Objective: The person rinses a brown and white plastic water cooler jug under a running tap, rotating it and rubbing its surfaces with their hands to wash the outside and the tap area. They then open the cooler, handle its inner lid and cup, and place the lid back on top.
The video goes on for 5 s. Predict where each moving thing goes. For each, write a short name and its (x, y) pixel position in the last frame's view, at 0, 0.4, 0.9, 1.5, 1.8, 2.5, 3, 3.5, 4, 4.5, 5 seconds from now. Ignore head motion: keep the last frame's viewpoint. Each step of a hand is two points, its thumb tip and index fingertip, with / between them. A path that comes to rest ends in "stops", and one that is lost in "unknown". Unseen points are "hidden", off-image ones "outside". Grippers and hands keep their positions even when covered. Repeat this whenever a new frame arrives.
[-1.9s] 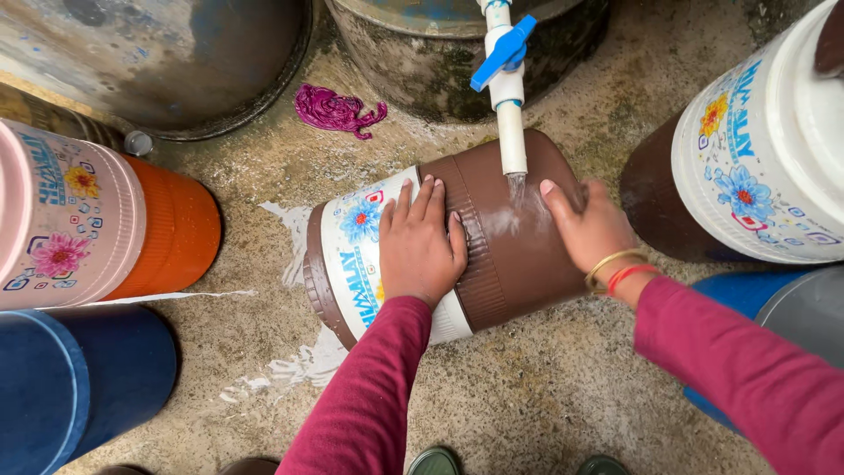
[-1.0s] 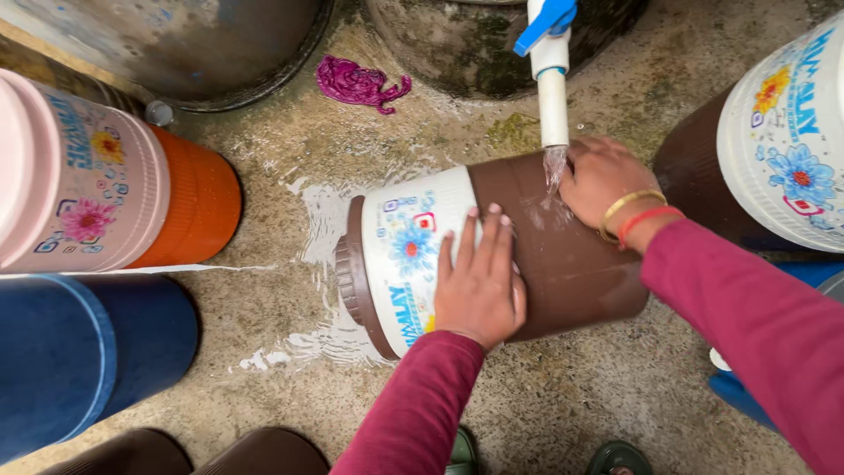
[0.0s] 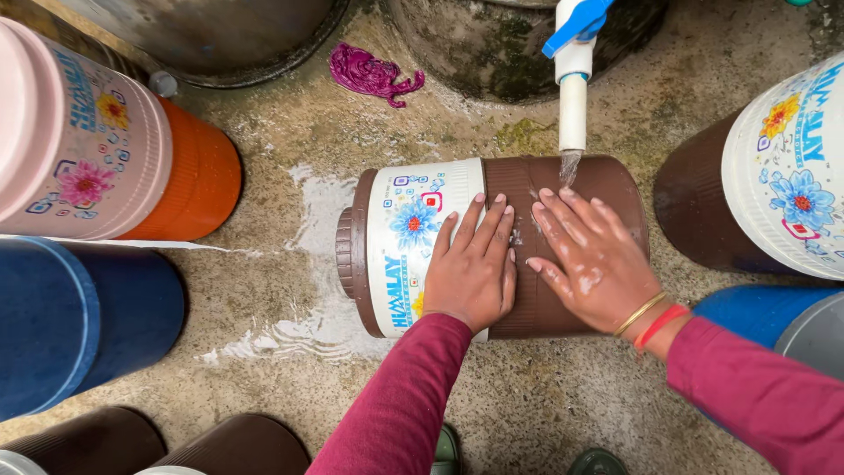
brown and white water cooler jug: (493, 248) (490, 253) (488, 247) (483, 204) (482, 198) (466, 254) (458, 252) (464, 269) (457, 263) stops
left hand: (509, 256)/(507, 209) (508, 270)/(506, 221) (510, 254)/(507, 208) (497, 152)/(494, 126) (498, 135)/(494, 119) (522, 249)/(484, 186) (514, 234)/(488, 171) (509, 322)/(473, 234) (498, 294)/(465, 206) (503, 291)/(465, 206) (504, 287)/(466, 202)
right hand: (543, 260)/(547, 207) (533, 179)/(540, 167) (532, 187)/(545, 156) (627, 227)/(641, 203) (632, 215)/(621, 208) (583, 164)/(564, 189) (557, 216)/(579, 181) (557, 176)/(530, 195) (565, 226)/(534, 239) (551, 153)/(539, 174) (574, 243)/(576, 223)

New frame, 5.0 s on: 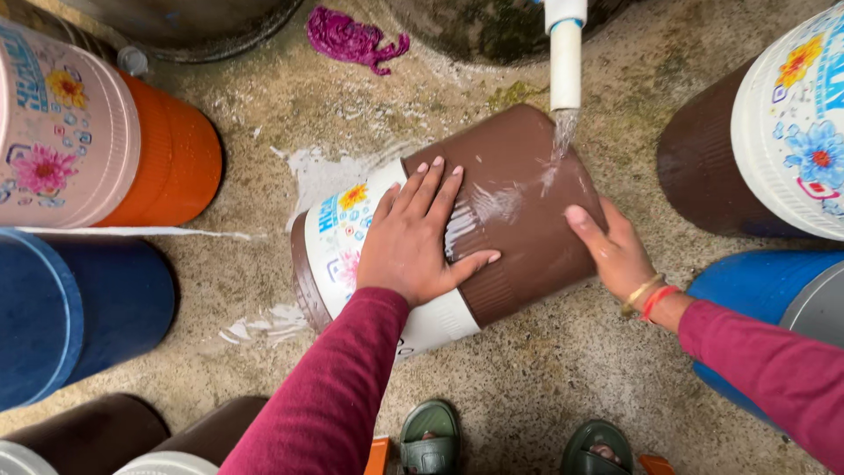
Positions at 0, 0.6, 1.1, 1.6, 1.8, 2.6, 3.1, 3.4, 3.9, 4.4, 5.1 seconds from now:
brown and white water cooler jug: (448, 231) (440, 199) (449, 196) (450, 176) (453, 174) (449, 170) (448, 170) (447, 168) (455, 175) (455, 199) (474, 180)
left hand: (497, 260)/(455, 171) (455, 139)/(421, 110) (489, 185)/(454, 115) (461, 105)/(443, 88) (453, 107)/(437, 90) (443, 106)/(426, 90) (440, 108)/(425, 91) (438, 103)/(424, 87) (446, 124)/(430, 103) (490, 141)/(452, 105) (534, 84)/(489, 93)
right hand: (572, 211)/(574, 190) (548, 101)/(554, 149) (561, 114)/(583, 131) (539, 195)/(629, 117) (521, 225)/(627, 138) (589, 185)/(583, 154) (583, 183)/(579, 168) (598, 185)/(580, 167) (551, 242)/(597, 170) (569, 201)/(590, 194) (581, 173)/(634, 121)

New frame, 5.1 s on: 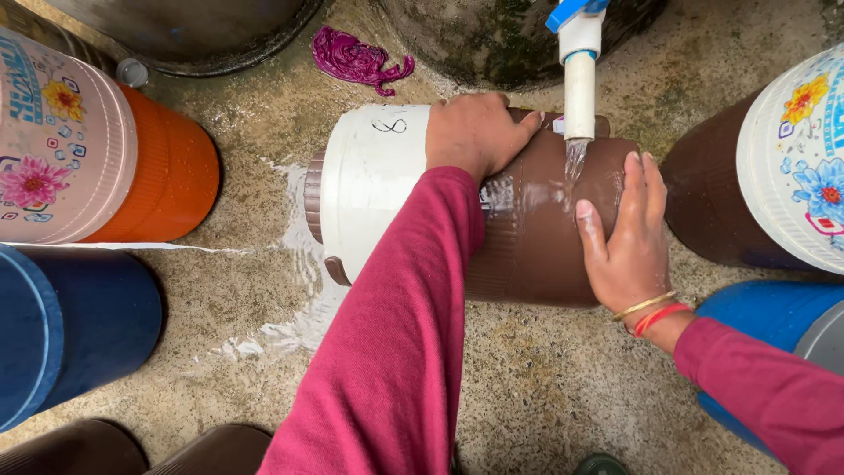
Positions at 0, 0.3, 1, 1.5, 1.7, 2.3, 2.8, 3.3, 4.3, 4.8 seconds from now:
brown and white water cooler jug: (477, 205) (475, 202) (504, 253) (490, 283) (483, 283) (507, 311) (497, 310) (507, 312) (530, 349) (517, 325)
left hand: (539, 112)/(493, 119) (553, 127)/(521, 120) (572, 240)/(549, 192) (499, 203)/(414, 169) (501, 206)/(427, 160) (584, 276)/(485, 220) (541, 265)/(450, 217) (584, 277)/(492, 219) (465, 247)/(410, 273) (516, 231)/(464, 208)
right hand: (586, 202)/(638, 152) (610, 181)/(627, 147) (645, 269)/(625, 282) (524, 181)/(563, 146) (515, 157)/(543, 131) (585, 228)/(616, 228) (546, 195)/(578, 206) (649, 191)/(650, 225) (632, 321)/(638, 310) (655, 252)/(648, 245)

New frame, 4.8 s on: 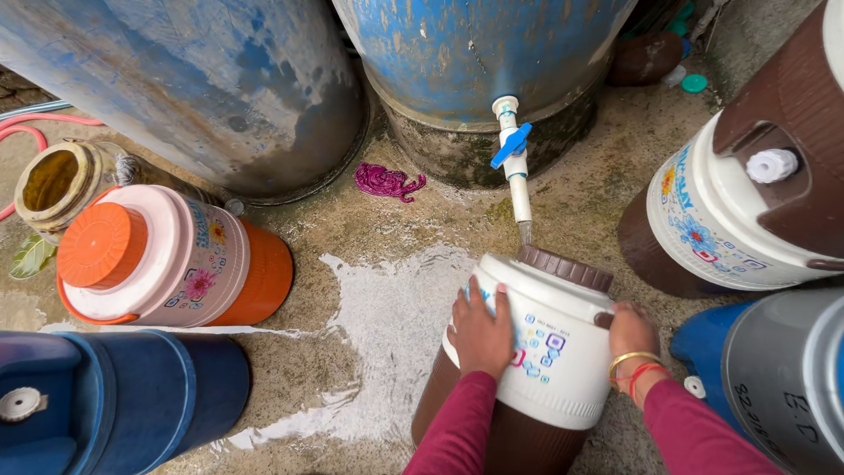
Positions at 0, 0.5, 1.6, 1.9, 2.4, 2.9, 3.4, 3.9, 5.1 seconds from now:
brown and white water cooler jug: (521, 363) (486, 361) (485, 370) (469, 354) (485, 360) (480, 355) (491, 369) stops
left hand: (503, 288)/(468, 277) (502, 266)/(466, 261) (558, 383)/(517, 320) (519, 323)/(462, 290) (554, 356)/(489, 300) (553, 354)/(497, 287) (572, 392)/(521, 319) (571, 384)/(516, 313) (566, 375)/(510, 308)
right hand: (617, 295)/(616, 291) (552, 289)/(571, 306) (506, 273)/(502, 279) (482, 272)/(480, 258) (500, 283)/(494, 267) (550, 305)/(545, 292) (511, 272)/(510, 283) (561, 319)/(550, 297) (506, 267)/(508, 271)

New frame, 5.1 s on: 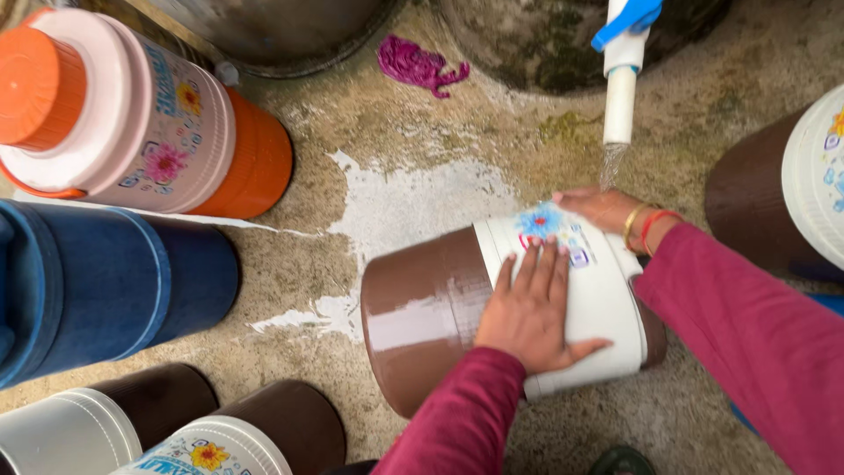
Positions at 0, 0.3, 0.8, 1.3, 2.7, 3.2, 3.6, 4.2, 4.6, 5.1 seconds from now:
brown and white water cooler jug: (512, 306) (507, 303) (511, 310) (505, 305) (479, 273) (480, 279) (485, 295) (487, 290) (486, 289) (478, 262)
left hand: (608, 343)/(554, 250) (610, 340)/(555, 245) (613, 353)/(565, 261) (557, 252)/(538, 237) (566, 257)/(514, 196) (572, 286)/(538, 219) (578, 322)/(545, 253) (584, 317)/(546, 248) (582, 313)/(541, 246) (562, 237)/(521, 184)
right hand: (555, 197)/(552, 202) (581, 239)/(589, 211) (580, 233)/(589, 215) (559, 220)/(578, 211) (561, 295)/(594, 241) (578, 225)/(579, 200) (546, 187)/(535, 189) (579, 219)/(582, 206) (550, 187)/(555, 186) (607, 306)/(608, 298)

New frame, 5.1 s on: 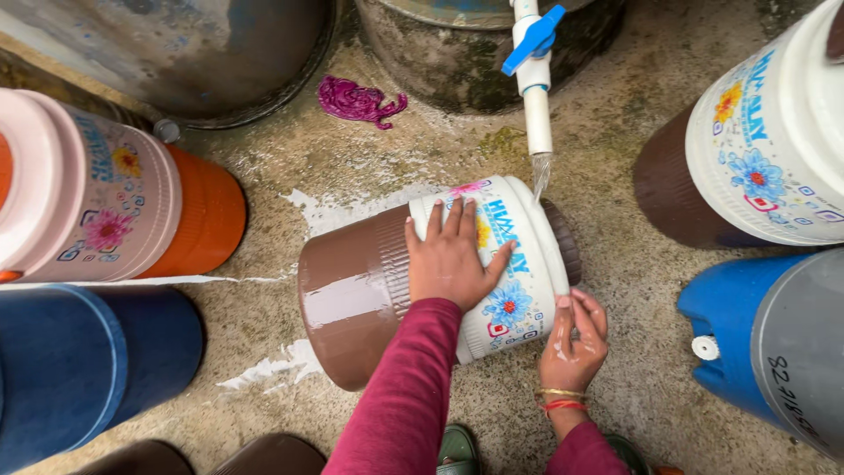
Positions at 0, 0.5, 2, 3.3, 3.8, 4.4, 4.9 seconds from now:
brown and white water cooler jug: (438, 280) (439, 280) (441, 291) (448, 307) (450, 312) (434, 277) (426, 255)
left hand: (509, 244)/(465, 200) (507, 247)/(461, 201) (505, 266)/(471, 220) (529, 303)/(486, 252) (542, 328)/(501, 277) (493, 239)/(453, 198) (472, 193)/(436, 168)
right hand: (563, 302)/(563, 293) (549, 295)/(559, 283) (527, 251)/(535, 238) (500, 213)/(507, 190) (493, 211)/(499, 198) (551, 274)/(550, 261) (545, 270)/(547, 264)

